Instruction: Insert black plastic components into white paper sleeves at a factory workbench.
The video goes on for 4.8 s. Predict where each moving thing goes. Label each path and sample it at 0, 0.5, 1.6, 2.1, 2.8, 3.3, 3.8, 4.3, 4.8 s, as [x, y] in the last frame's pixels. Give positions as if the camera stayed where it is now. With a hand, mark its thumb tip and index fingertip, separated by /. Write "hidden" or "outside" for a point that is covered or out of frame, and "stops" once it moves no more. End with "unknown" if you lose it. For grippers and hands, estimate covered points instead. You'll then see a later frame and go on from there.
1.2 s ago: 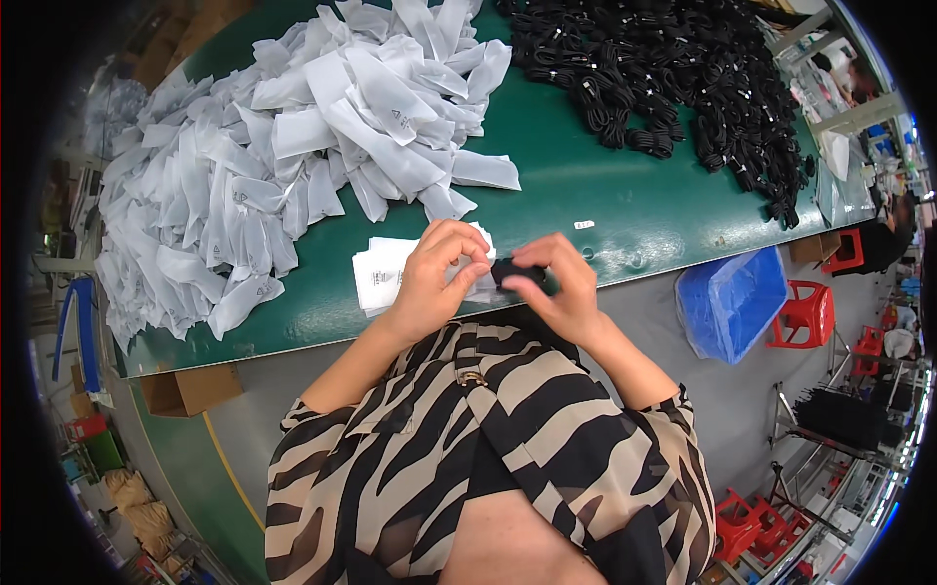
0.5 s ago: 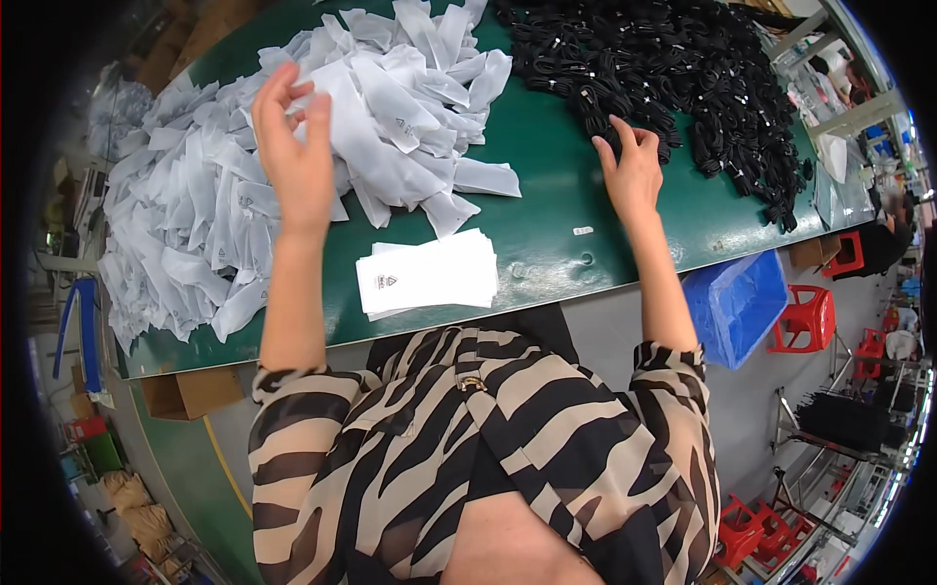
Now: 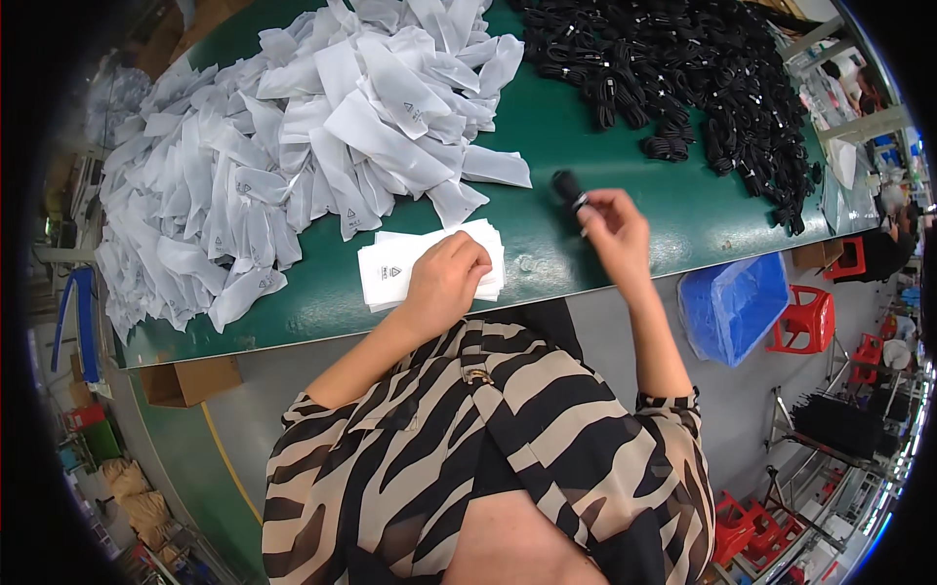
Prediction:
coiled black cable: [572, 196] [527, 283] [483, 176] hidden hidden hidden hidden hidden hidden
white sleeve: [417, 265] [424, 274] [467, 178] [375, 54] [372, 77] [372, 77] [372, 77] [372, 77] hidden
coiled black cable: [602, 102] [602, 102] [602, 102] [610, 130] [529, 279] [520, 294] [514, 292] [503, 273] hidden
white sleeve: hidden hidden [435, 264] [435, 264] [421, 270] [432, 272] [430, 276] [435, 271] [400, 92]
left hand: [486, 270]/[482, 263] [484, 270]/[483, 267] [451, 137]/[448, 142] [383, 111]/[377, 83] [476, 265]/[474, 262] [488, 278]/[489, 273] [486, 276]/[483, 271] [480, 252]/[477, 250] [434, 201]/[430, 179]
right hand: [584, 210]/[586, 199] [536, 265]/[532, 275] [592, 137]/[594, 121] [607, 133]/[619, 121] [542, 282]/[540, 262] [536, 274]/[525, 288] [515, 302]/[512, 289] [509, 289]/[524, 263] [668, 160]/[674, 140]

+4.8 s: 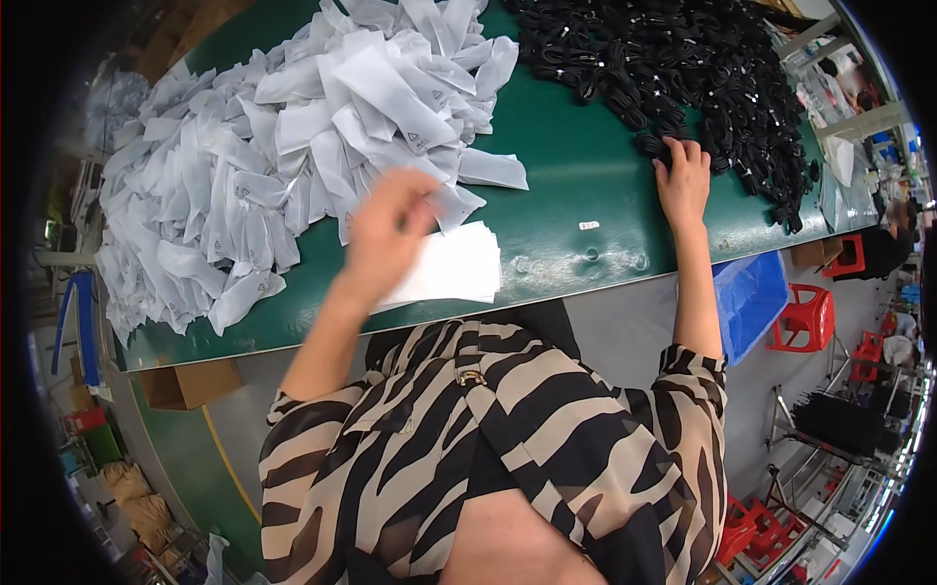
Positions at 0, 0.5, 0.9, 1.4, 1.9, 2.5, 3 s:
coiled black cable: [659, 148] [543, 237] [517, 281] [526, 266] [522, 227] hidden hidden
white sleeve: [439, 266] [439, 266] [416, 272] [437, 245] [457, 234] [478, 268] [444, 100]
left hand: [428, 206]/[424, 184] [482, 272]/[476, 267] [480, 268]/[476, 264] [500, 265]/[493, 262] [501, 230]/[493, 229] [504, 203]/[508, 208] [395, 82]/[394, 74]
right hand: [662, 159]/[667, 139] [565, 230]/[539, 233] [532, 282]/[514, 267] [517, 285]/[535, 256] [513, 244]/[538, 222] [501, 245]/[508, 225] [614, 115]/[620, 114]

